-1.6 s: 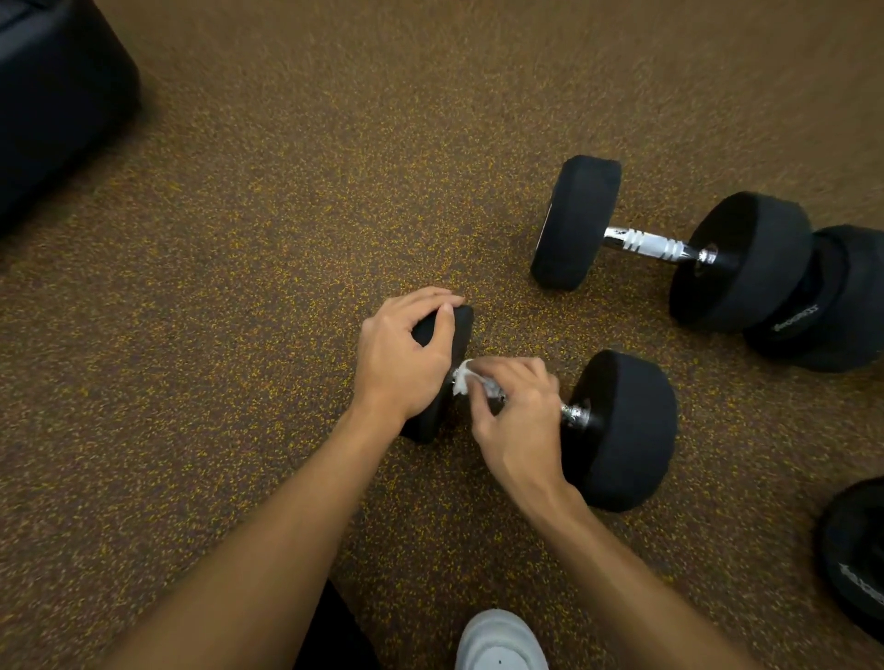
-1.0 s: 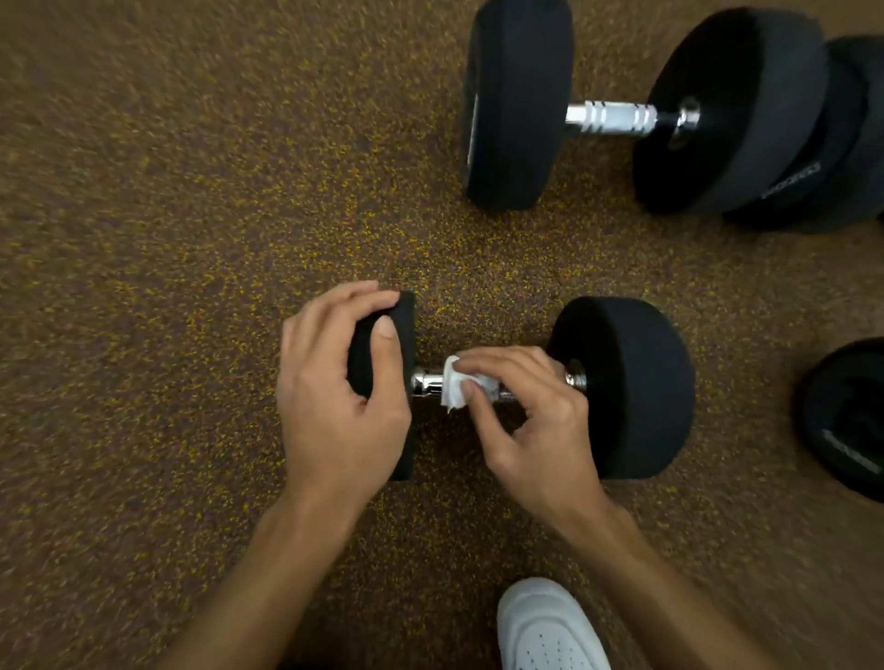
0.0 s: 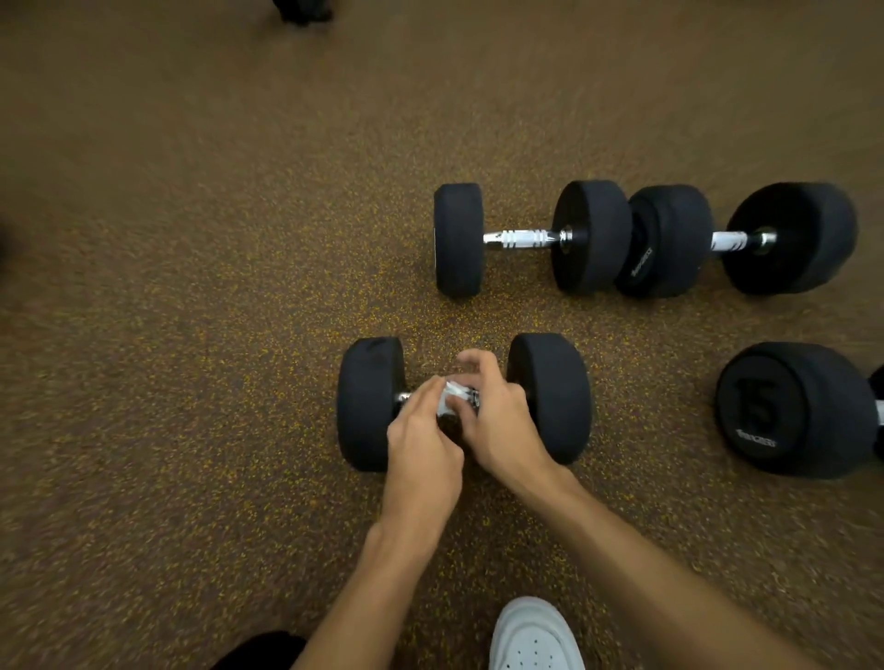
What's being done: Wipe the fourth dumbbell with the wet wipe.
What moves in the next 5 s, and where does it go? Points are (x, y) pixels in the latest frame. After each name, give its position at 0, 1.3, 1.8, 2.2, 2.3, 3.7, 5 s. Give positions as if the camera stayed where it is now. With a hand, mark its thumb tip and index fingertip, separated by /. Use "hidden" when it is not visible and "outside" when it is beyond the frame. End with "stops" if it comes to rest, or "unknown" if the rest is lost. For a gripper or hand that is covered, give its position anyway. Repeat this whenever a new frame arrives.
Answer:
white wet wipe: (452, 398) (469, 387) (462, 389) stops
left hand: (429, 424)/(435, 374) (460, 374)/(470, 371) (447, 386)/(463, 375) (460, 409)/(461, 390) (457, 413)/(459, 391) (456, 401)/(459, 388) (461, 398)/(454, 397)
right hand: (457, 398)/(460, 355) (525, 326)/(518, 326) (528, 324)/(518, 326) stops

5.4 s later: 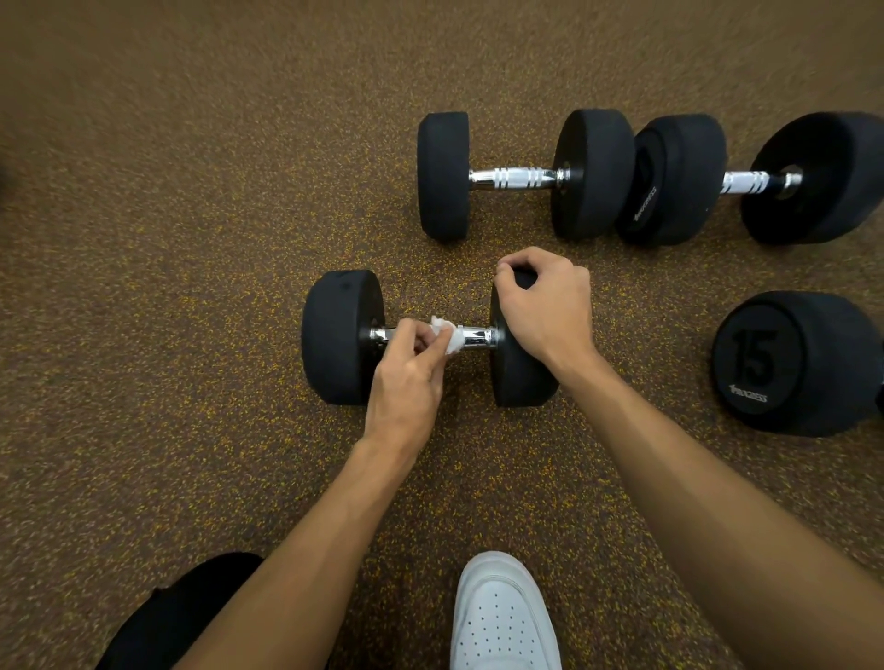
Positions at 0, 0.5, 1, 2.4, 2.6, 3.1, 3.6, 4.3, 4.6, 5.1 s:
white wet wipe: (446, 334) (453, 329) (456, 331) (462, 333) (469, 334) (488, 335) (488, 336) (475, 328) (472, 334) (489, 333)
left hand: (446, 347)/(443, 340) (454, 339)/(459, 321) (451, 348)/(455, 325) (461, 320)/(466, 319) (460, 320)/(468, 322) (488, 335)/(492, 328) (484, 342)/(489, 328) (483, 320)/(477, 322) (465, 343)/(472, 333) (484, 340)/(486, 323)

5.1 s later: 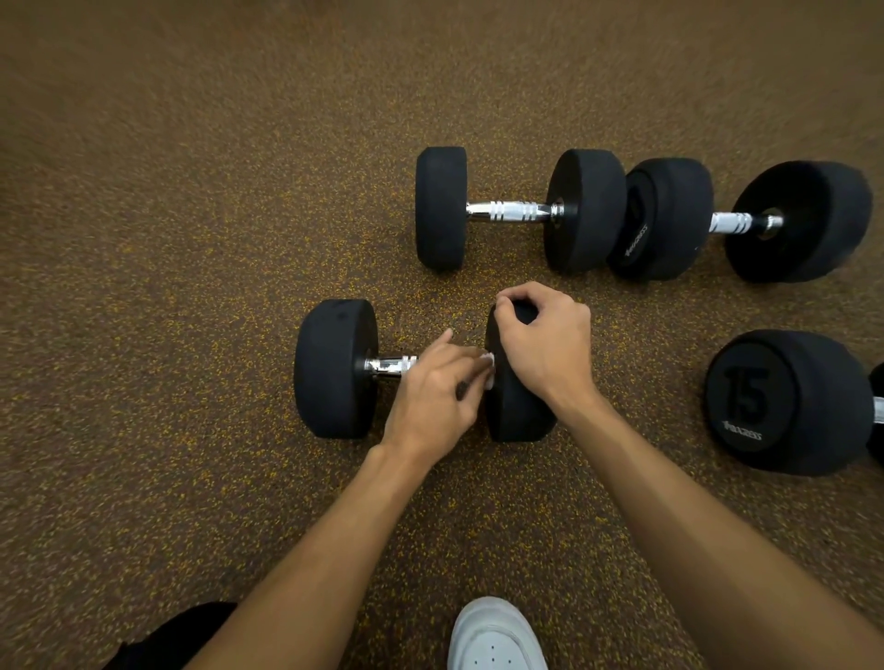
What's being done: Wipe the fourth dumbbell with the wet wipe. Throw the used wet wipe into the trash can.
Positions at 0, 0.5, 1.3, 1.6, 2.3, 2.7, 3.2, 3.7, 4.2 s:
white wet wipe: (486, 366) (471, 369) (485, 365) (465, 360) (601, 312) outside outside outside hidden
left hand: (481, 372)/(483, 355) (465, 379)/(464, 361) (479, 369)/(483, 348) (474, 355)/(473, 347) (611, 288)/(610, 285) outside outside outside outside
right hand: (507, 295)/(499, 298) (507, 295)/(499, 299) (508, 292)/(499, 294) (508, 295)/(499, 297) (640, 297)/(623, 278) outside outside outside outside

